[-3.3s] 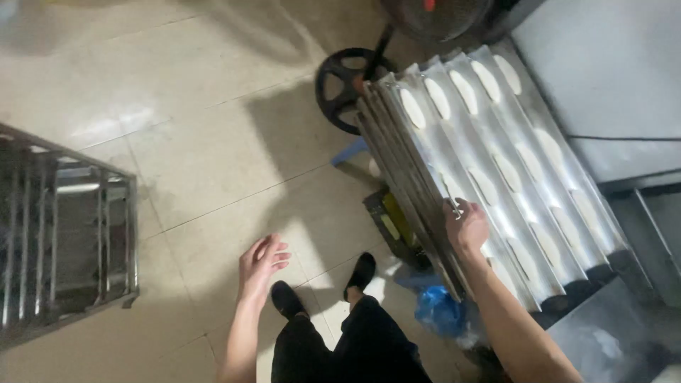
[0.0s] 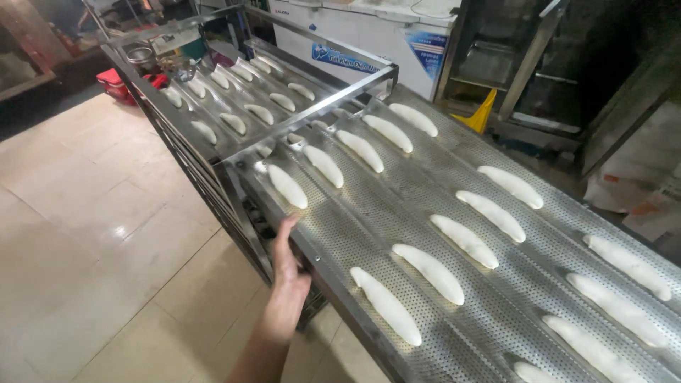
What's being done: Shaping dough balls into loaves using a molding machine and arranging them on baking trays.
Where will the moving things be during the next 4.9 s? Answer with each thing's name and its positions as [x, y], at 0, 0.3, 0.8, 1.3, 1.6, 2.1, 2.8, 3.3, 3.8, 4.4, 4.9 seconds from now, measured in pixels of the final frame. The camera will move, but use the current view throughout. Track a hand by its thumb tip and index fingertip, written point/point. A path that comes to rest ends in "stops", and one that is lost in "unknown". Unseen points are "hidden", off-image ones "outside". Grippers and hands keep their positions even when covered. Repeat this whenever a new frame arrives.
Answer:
perforated baking tray filled with loaves: [458, 255] [437, 201] [281, 107] hidden hidden hidden hidden hidden hidden hidden hidden
left hand: [298, 215]/[306, 220] [264, 193]/[269, 202] [224, 302]/[251, 300] [337, 285]/[345, 296] outside unknown

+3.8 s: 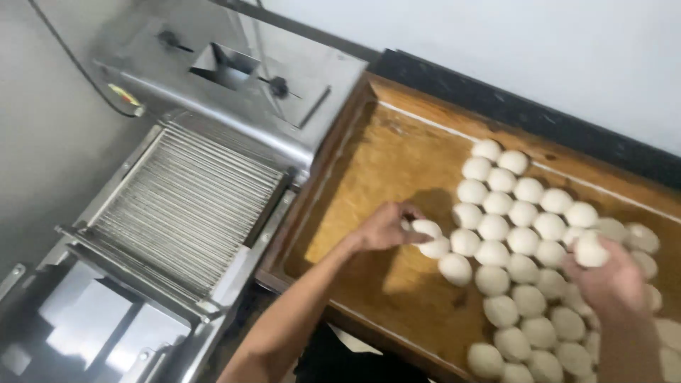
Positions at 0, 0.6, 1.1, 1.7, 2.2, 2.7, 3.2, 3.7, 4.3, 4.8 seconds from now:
white dough piece: [426, 229] [196, 122] [214, 64] hidden hidden hidden hidden hidden hidden hidden
white dough piece: [319, 205] [241, 175] [259, 140] hidden hidden hidden hidden hidden hidden hidden
white dough piece: [641, 238] [641, 238] [641, 238] [641, 238] [641, 238] [667, 232] [356, 109] hidden hidden hidden
white dough piece: [455, 268] [455, 268] [455, 268] [455, 268] [455, 268] [456, 260] [325, 188] [195, 93] hidden hidden
white dough piece: [434, 247] hidden hidden hidden [437, 244] [377, 226] [303, 202] [200, 117] [212, 78] hidden
left hand: [425, 234]/[422, 221] [188, 120]/[217, 122] [178, 103]/[229, 100] [200, 117]/[232, 111] [440, 265]/[436, 244] [467, 270]/[438, 255] [323, 198]/[326, 183] [183, 94]/[215, 98] [176, 88]/[218, 76] [141, 194]/[185, 173]
right hand: [579, 249]/[591, 241] [229, 75]/[232, 62] [223, 69]/[225, 59] [233, 61]/[238, 52] [591, 238]/[606, 233] [648, 238]/[666, 223] [359, 114]/[362, 93] [221, 72]/[228, 63] [215, 86]/[219, 70] [291, 84]/[299, 76]

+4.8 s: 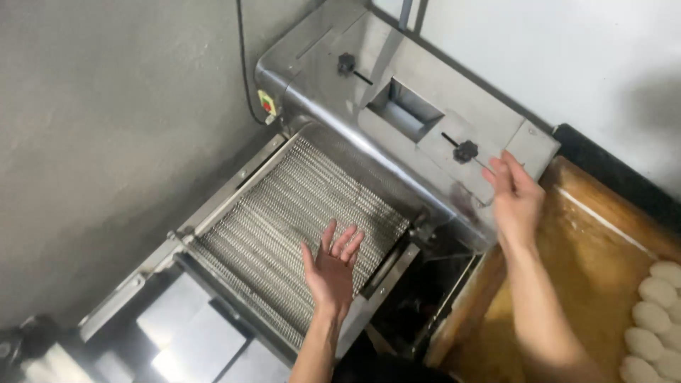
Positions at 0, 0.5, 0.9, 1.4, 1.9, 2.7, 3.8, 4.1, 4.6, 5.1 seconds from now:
left hand: [300, 244]/[336, 220] outside outside outside outside outside outside outside outside outside
right hand: [499, 162]/[499, 149] outside outside outside outside outside outside outside outside outside

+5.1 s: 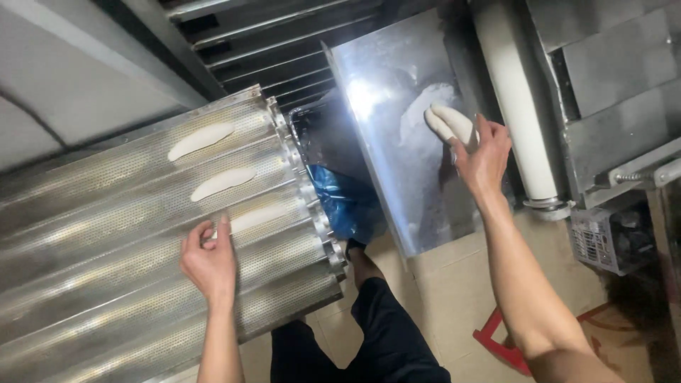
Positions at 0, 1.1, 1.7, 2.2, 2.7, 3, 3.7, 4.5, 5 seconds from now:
white dough piece: [441, 128] [264, 254] [264, 254] [264, 254] [264, 254] [264, 254] [264, 254] [264, 254] hidden
white dough piece: hidden [442, 137] [448, 166] [270, 294] [276, 294] [276, 294] [276, 294] [276, 294] hidden
white dough piece: hidden [450, 129] [450, 129] [450, 129] [449, 125] [443, 134] [70, 179] [64, 264] hidden
left hand: [232, 221]/[217, 224] [244, 262]/[220, 265] [398, 207]/[386, 192] [259, 298]/[255, 292] [289, 263]/[272, 259] [370, 177]/[352, 165] [68, 177]/[66, 171] [307, 261]/[305, 240] outside
right hand: [453, 139]/[471, 120] [375, 182]/[374, 176] [439, 182]/[441, 160] [295, 295]/[287, 286] [448, 142]/[460, 119] [437, 144]/[439, 125] [134, 169]/[124, 158] [428, 204]/[433, 180] outside

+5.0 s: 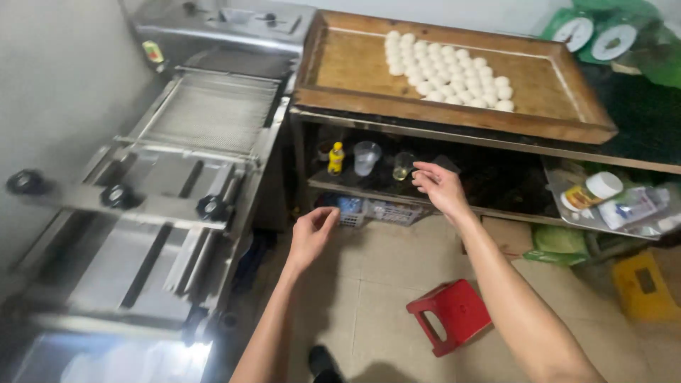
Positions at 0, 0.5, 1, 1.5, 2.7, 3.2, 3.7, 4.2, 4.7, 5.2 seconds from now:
white dough piece: hidden [494, 70] [498, 83] [514, 29] hidden hidden hidden hidden hidden hidden
white dough piece: hidden [418, 106] [405, 74] [421, 80] [243, 35] [226, 8] hidden hidden hidden hidden
white dough piece: hidden [423, 100] [423, 100] [417, 83] [227, 16] hidden hidden hidden hidden hidden
white dough piece: hidden [402, 36] [402, 36] [402, 36] [402, 36] [402, 36] [402, 36] [402, 36] [417, 12] [248, 16]
white dough piece: hidden [388, 34] [388, 34] [388, 34] [388, 34] [388, 34] [388, 34] [387, 27] [326, 32] [254, 39]
white dough piece: hidden [386, 42] [386, 42] [386, 42] [386, 42] [386, 42] [386, 42] [386, 42] [388, 43] [252, 28]
left hand: [337, 213]/[339, 212] [420, 102]/[413, 101] [409, 73]/[402, 73] [423, 73]/[414, 75] [212, 24]/[235, 28] [202, 17]/[222, 25] [331, 11]/[332, 23] [387, 33]/[381, 26] [389, 43]/[385, 43] [251, 21]/[252, 29]
right hand: [414, 177]/[413, 164] [496, 109]/[501, 105] [492, 94]/[498, 86] [522, 38]/[516, 35] [221, 12]/[222, 6] [221, 8]/[221, 0] [342, 15]/[342, 13] [409, 35]/[415, 34] [414, 11]/[417, 8] [245, 18]/[244, 6]

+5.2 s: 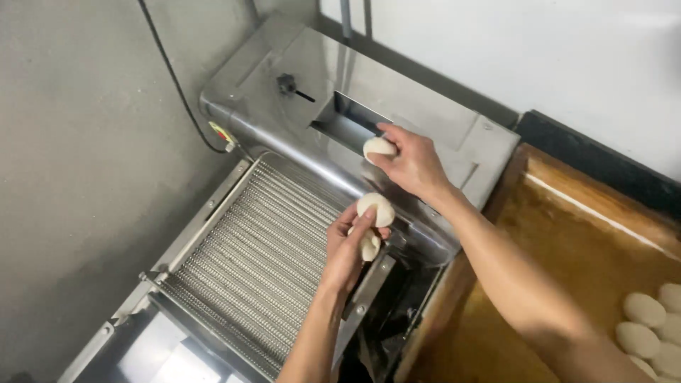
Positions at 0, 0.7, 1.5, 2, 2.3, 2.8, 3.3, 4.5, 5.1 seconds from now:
white dough piece: [367, 245] [355, 167] [338, 127] hidden hidden hidden hidden hidden hidden
white dough piece: [375, 209] [343, 133] hidden hidden hidden hidden hidden hidden hidden
left hand: [376, 209]/[375, 196] [321, 138]/[351, 140] [297, 186]/[334, 167] [232, 377]/[269, 346] outside outside outside outside outside
right hand: [372, 157]/[380, 126] [335, 137]/[335, 119] [336, 129]/[344, 112] [359, 263]/[351, 261] outside outside outside outside outside

